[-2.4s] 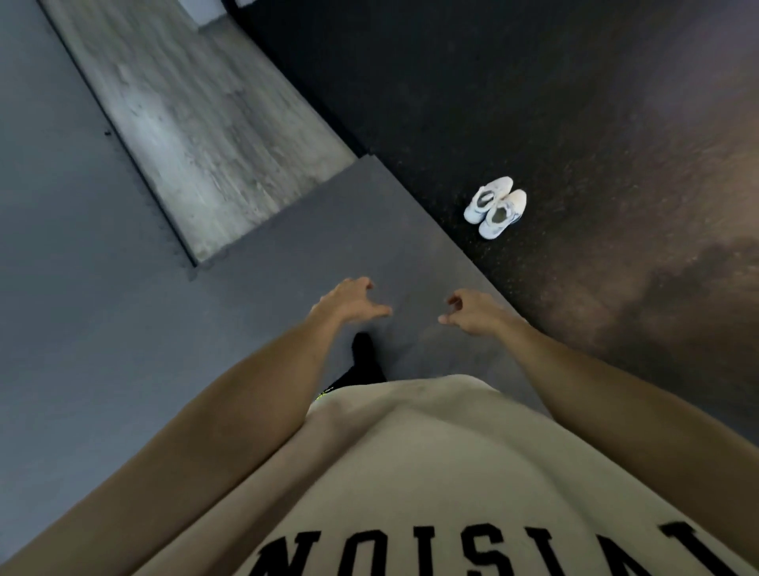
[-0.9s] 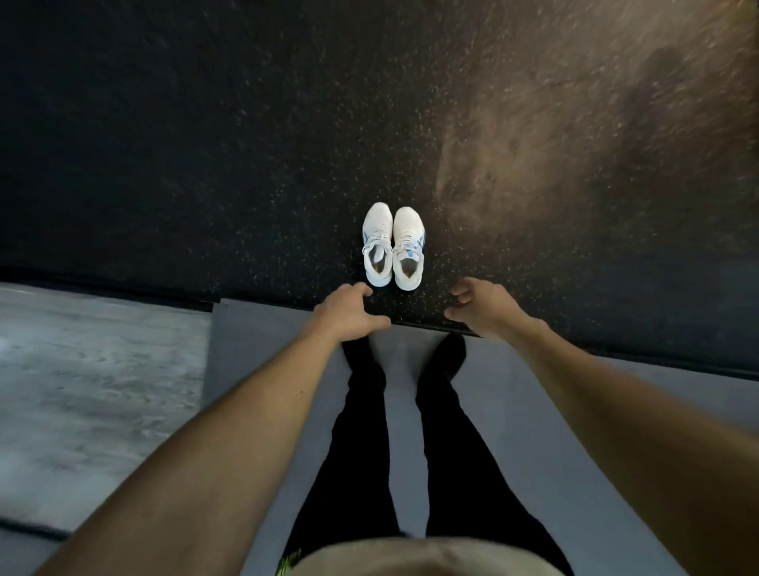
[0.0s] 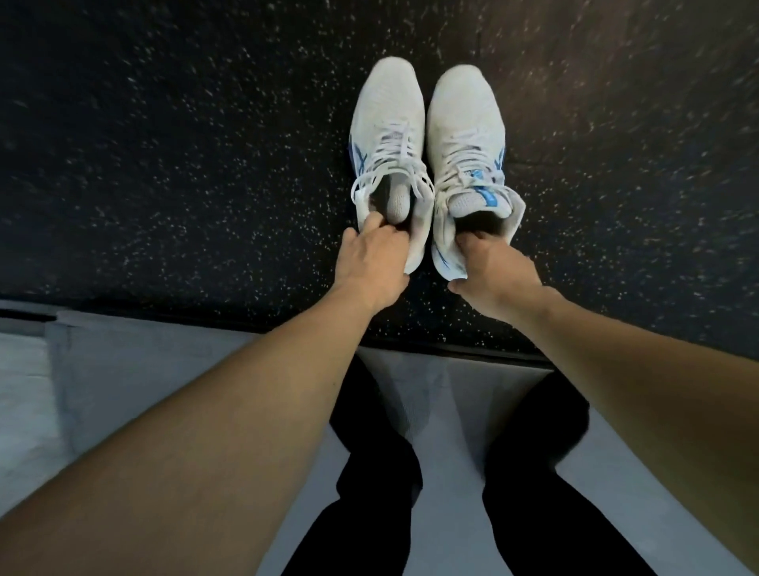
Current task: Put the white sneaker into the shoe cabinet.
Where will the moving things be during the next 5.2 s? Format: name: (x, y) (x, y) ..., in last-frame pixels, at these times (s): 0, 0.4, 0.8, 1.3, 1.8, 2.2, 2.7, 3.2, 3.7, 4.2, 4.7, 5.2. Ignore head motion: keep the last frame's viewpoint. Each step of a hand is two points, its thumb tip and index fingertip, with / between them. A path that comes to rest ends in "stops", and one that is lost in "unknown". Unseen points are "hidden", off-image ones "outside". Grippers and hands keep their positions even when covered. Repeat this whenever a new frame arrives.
white sneaker with blue accents: (470, 170) (486, 175) hidden hidden hidden hidden hidden hidden hidden hidden hidden hidden
left hand: (405, 268)/(401, 248) (411, 255)/(416, 242) unknown
right hand: (455, 278)/(457, 250) (490, 271)/(475, 249) unknown

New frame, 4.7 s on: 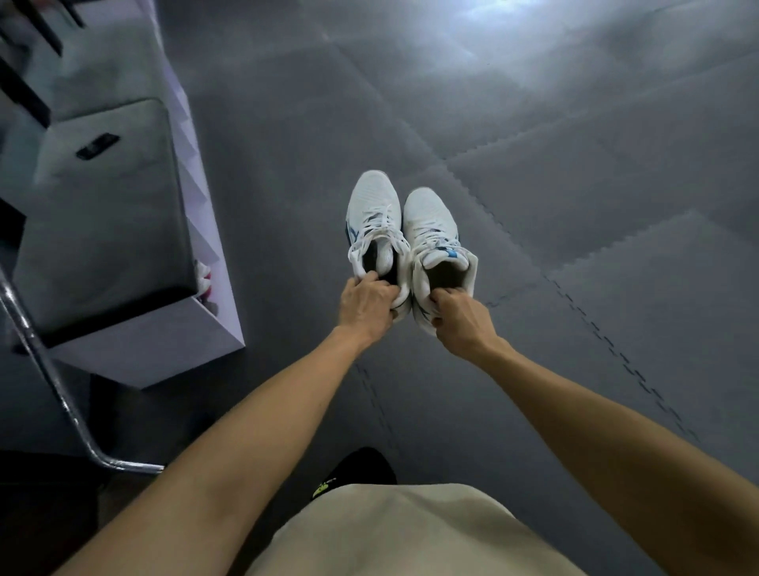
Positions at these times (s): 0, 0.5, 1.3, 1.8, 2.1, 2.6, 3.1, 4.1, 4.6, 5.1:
white sneaker with blue accents: (376, 238) (352, 116) (357, 17) outside outside outside outside outside (195, 34) (199, 114)
white sneaker with blue accents: (436, 253) (393, 123) (387, 16) outside outside outside outside outside (195, 25) (198, 104)
left hand: (389, 299)/(392, 293) (365, 164)/(364, 160) (370, 52)/(367, 49) (347, 12)/(345, 12) outside outside outside outside (219, 39)/(217, 40) (221, 113)/(220, 115)
right hand: (440, 310)/(436, 301) (400, 166)/(397, 162) (393, 47)/(391, 45) (366, 10)/(365, 7) outside outside outside outside (216, 30)/(213, 32) (215, 104)/(212, 106)

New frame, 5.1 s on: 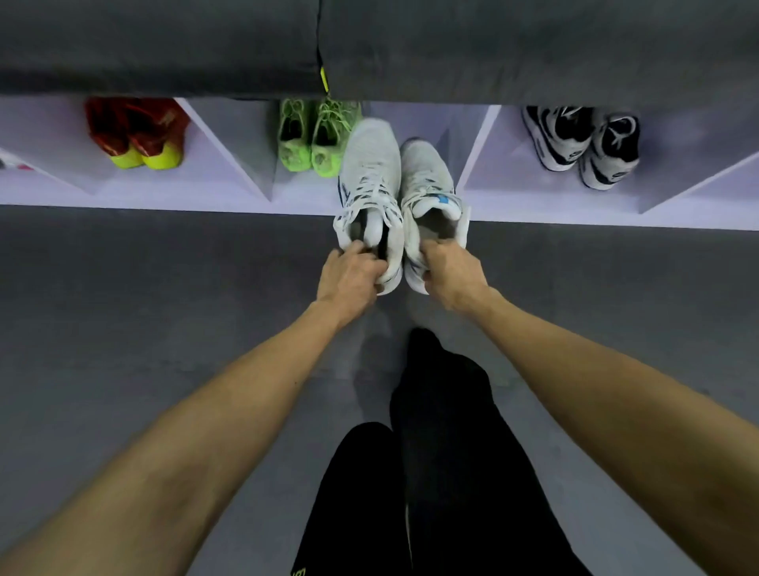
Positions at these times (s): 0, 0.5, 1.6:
white sneaker with blue accents: (370, 204) (379, 181) (383, 126)
white sneaker with blue accents: (431, 211) (425, 187) (423, 129)
left hand: (377, 281)/(376, 277) (382, 229)/(379, 222) (383, 165)/(388, 137)
right hand: (431, 272)/(431, 261) (426, 229)/(420, 221) (413, 166)/(416, 136)

